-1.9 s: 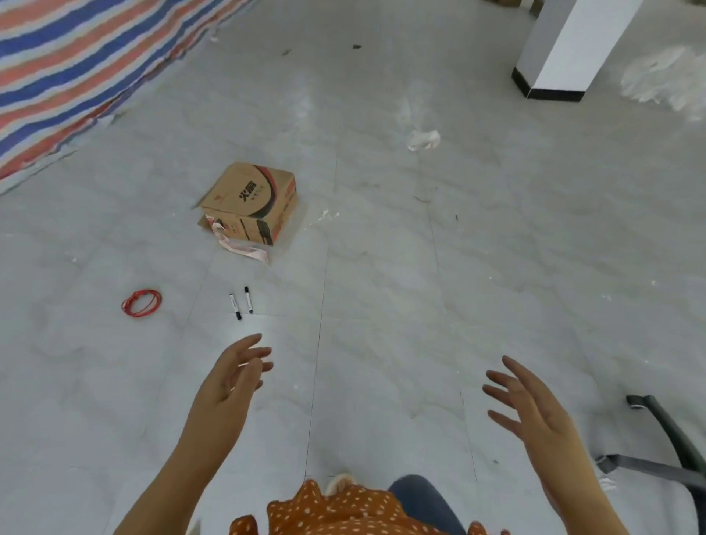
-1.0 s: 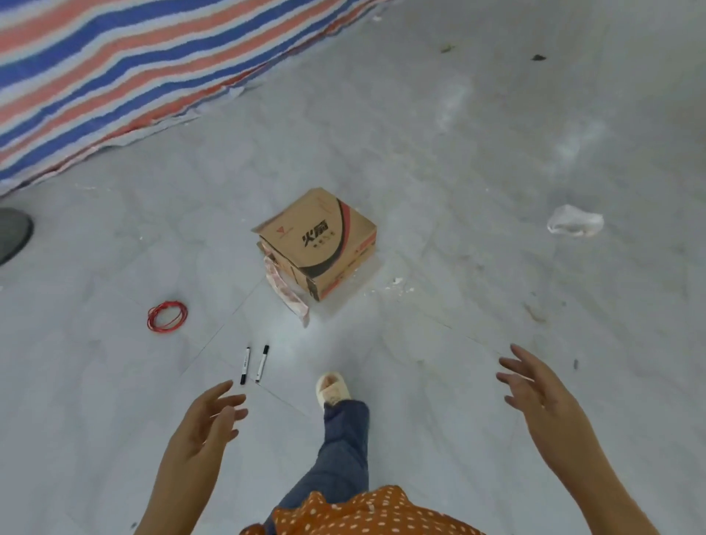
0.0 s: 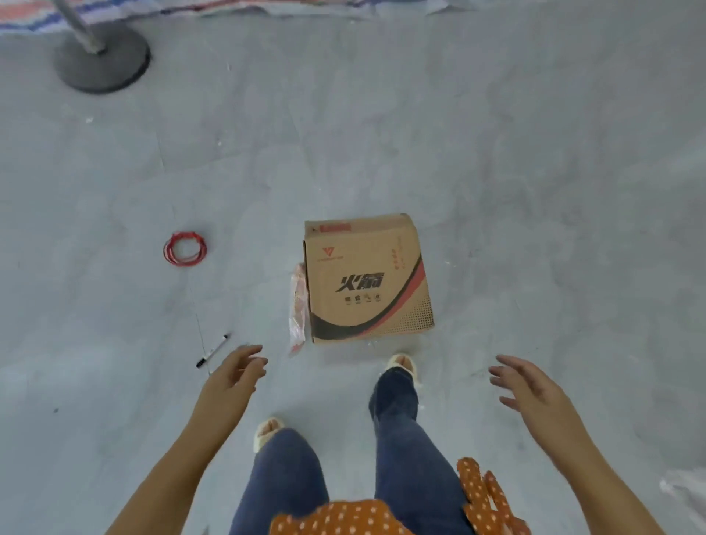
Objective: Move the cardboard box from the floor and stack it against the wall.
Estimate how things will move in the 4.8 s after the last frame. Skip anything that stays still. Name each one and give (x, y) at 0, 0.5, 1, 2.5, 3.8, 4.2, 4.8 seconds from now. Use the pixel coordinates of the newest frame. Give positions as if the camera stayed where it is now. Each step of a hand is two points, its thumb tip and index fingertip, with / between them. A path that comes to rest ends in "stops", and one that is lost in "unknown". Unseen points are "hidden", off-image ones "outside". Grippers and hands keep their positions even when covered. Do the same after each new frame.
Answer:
cardboard box with red and black swoosh: (366, 279) (366, 279) (366, 276) (276, 345) outside outside outside
left hand: (258, 360)/(267, 348) (317, 324)/(309, 324) (310, 317)/(311, 320) outside unknown
right hand: (502, 368)/(492, 356) (441, 311)/(440, 310) (428, 301)/(425, 300) (393, 237)/(368, 240) outside outside unknown

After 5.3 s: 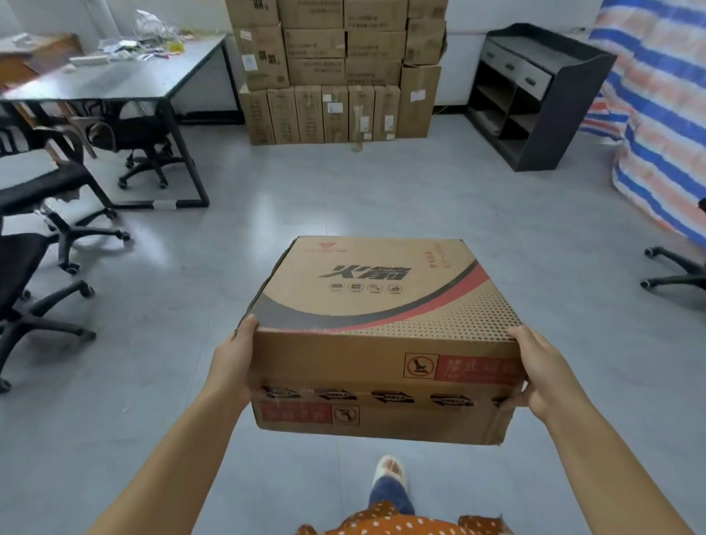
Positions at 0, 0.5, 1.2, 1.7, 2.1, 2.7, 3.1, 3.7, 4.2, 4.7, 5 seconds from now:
cardboard box with red and black swoosh: (382, 329) (382, 188) (348, 99) (348, 52) (333, 13) outside outside outside outside outside outside
left hand: (252, 315)/(253, 325) (293, 196)/(293, 208) (290, 101)/(291, 111) (300, 59)/(301, 69) (290, 20)/(292, 28) outside outside outside outside outside outside
right hand: (515, 327)/(497, 320) (466, 183)/(457, 183) (406, 104)/(400, 107) (393, 52)/(388, 54) (373, 12)/(370, 9) outside outside outside outside outside outside

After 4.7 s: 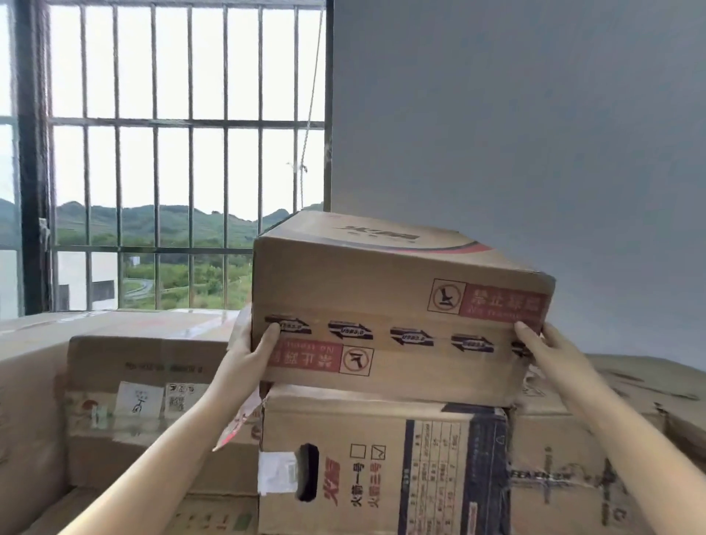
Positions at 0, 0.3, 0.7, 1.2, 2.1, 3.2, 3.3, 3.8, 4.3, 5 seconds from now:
cardboard box with red and black swoosh: (399, 309) (414, 323) (412, 327) (402, 346) hidden hidden hidden hidden hidden hidden
left hand: (283, 319)/(273, 311) (290, 341)/(287, 334) (283, 347)/(283, 337) (311, 531)/(303, 469) unknown
right hand: (514, 319)/(514, 317) (532, 318)/(532, 314) (534, 339)/(535, 321) outside/(557, 498) unknown

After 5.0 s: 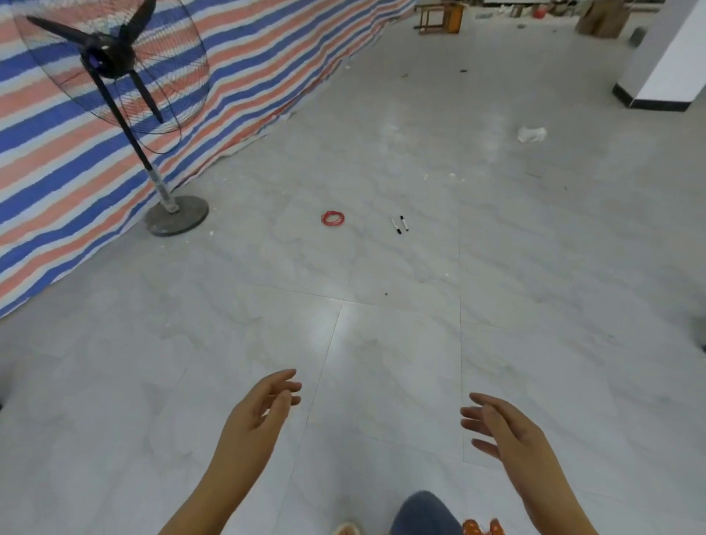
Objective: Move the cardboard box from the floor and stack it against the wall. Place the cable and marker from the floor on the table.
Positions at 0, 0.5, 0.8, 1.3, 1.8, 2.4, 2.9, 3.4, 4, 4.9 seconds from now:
coiled red cable: (333, 218) (333, 218) (333, 218) (333, 218) (333, 218) (333, 218) (331, 220) (340, 210) (346, 193) (304, 103)
pair of black-capped white markers: (400, 224) (400, 224) (400, 224) (400, 224) (400, 224) (400, 224) (399, 224) (405, 224) (388, 201) (348, 99)
left hand: (285, 396)/(298, 375) (345, 231)/(352, 220) (354, 188)/(363, 176) (337, 112)/(341, 103) (338, 106)/(343, 101) (348, 186)/(349, 189) (333, 228)/(333, 225) (348, 211)/(346, 212) (349, 191)/(348, 194) (306, 98)/(308, 102)
right hand: (485, 411)/(467, 402) (468, 228)/(456, 225) (451, 184)/(441, 183) (409, 122)/(403, 121) (402, 109)/(398, 112) (387, 189)/(385, 192) (393, 225)/(395, 225) (402, 224)/(408, 225) (386, 201)/(389, 202) (348, 102)/(349, 101)

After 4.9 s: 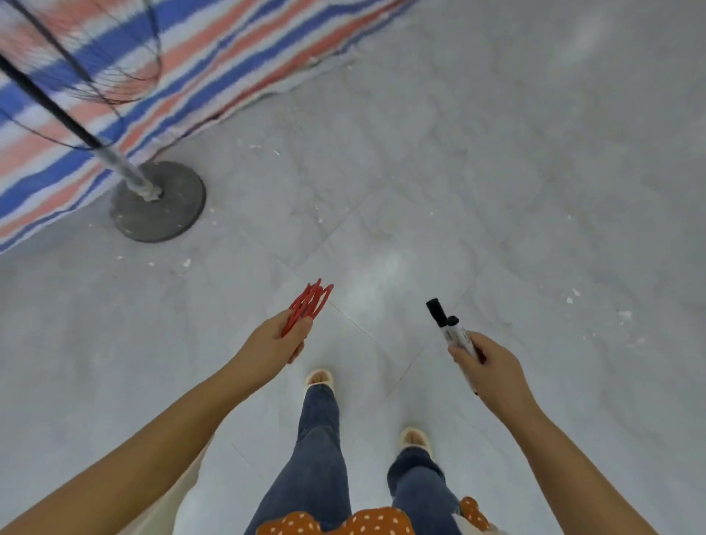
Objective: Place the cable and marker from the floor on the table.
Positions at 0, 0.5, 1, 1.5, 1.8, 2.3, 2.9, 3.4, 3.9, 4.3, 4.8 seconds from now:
coiled red cable: (306, 309) outside outside hidden hidden hidden hidden hidden hidden hidden hidden
pair of black-capped white markers: (456, 335) (406, 449) outside hidden hidden hidden hidden hidden hidden hidden hidden
left hand: (309, 313)/(309, 336) outside outside unknown
right hand: (450, 344)/(453, 356) (411, 444)/(427, 467) outside outside unknown

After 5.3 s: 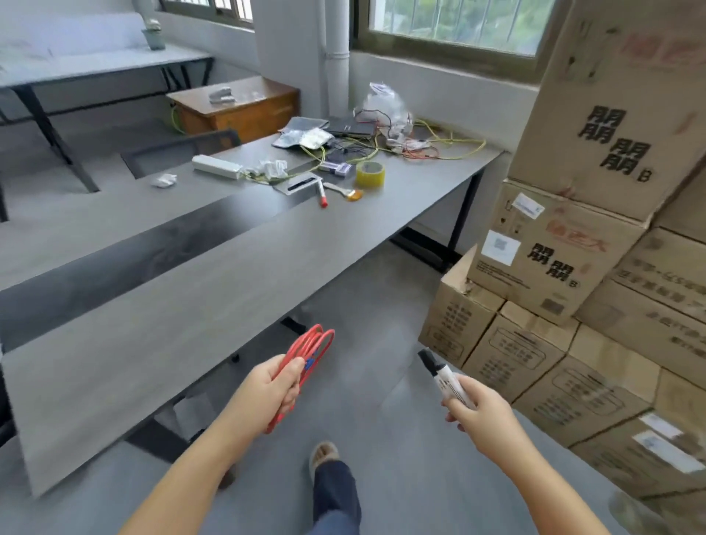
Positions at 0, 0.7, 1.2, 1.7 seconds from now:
coiled red cable: (300, 366) (278, 200) (269, 196) (279, 218)
pair of black-capped white markers: (448, 383) (360, 213) (311, 189) (320, 195)
left hand: (300, 359)/(292, 383) (285, 202)/(279, 216) (287, 196)/(281, 202) (311, 237)/(299, 227)
right hand: (447, 395)/(433, 385) (357, 218)/(353, 217) (308, 188)/(301, 177) (316, 190)/(319, 190)

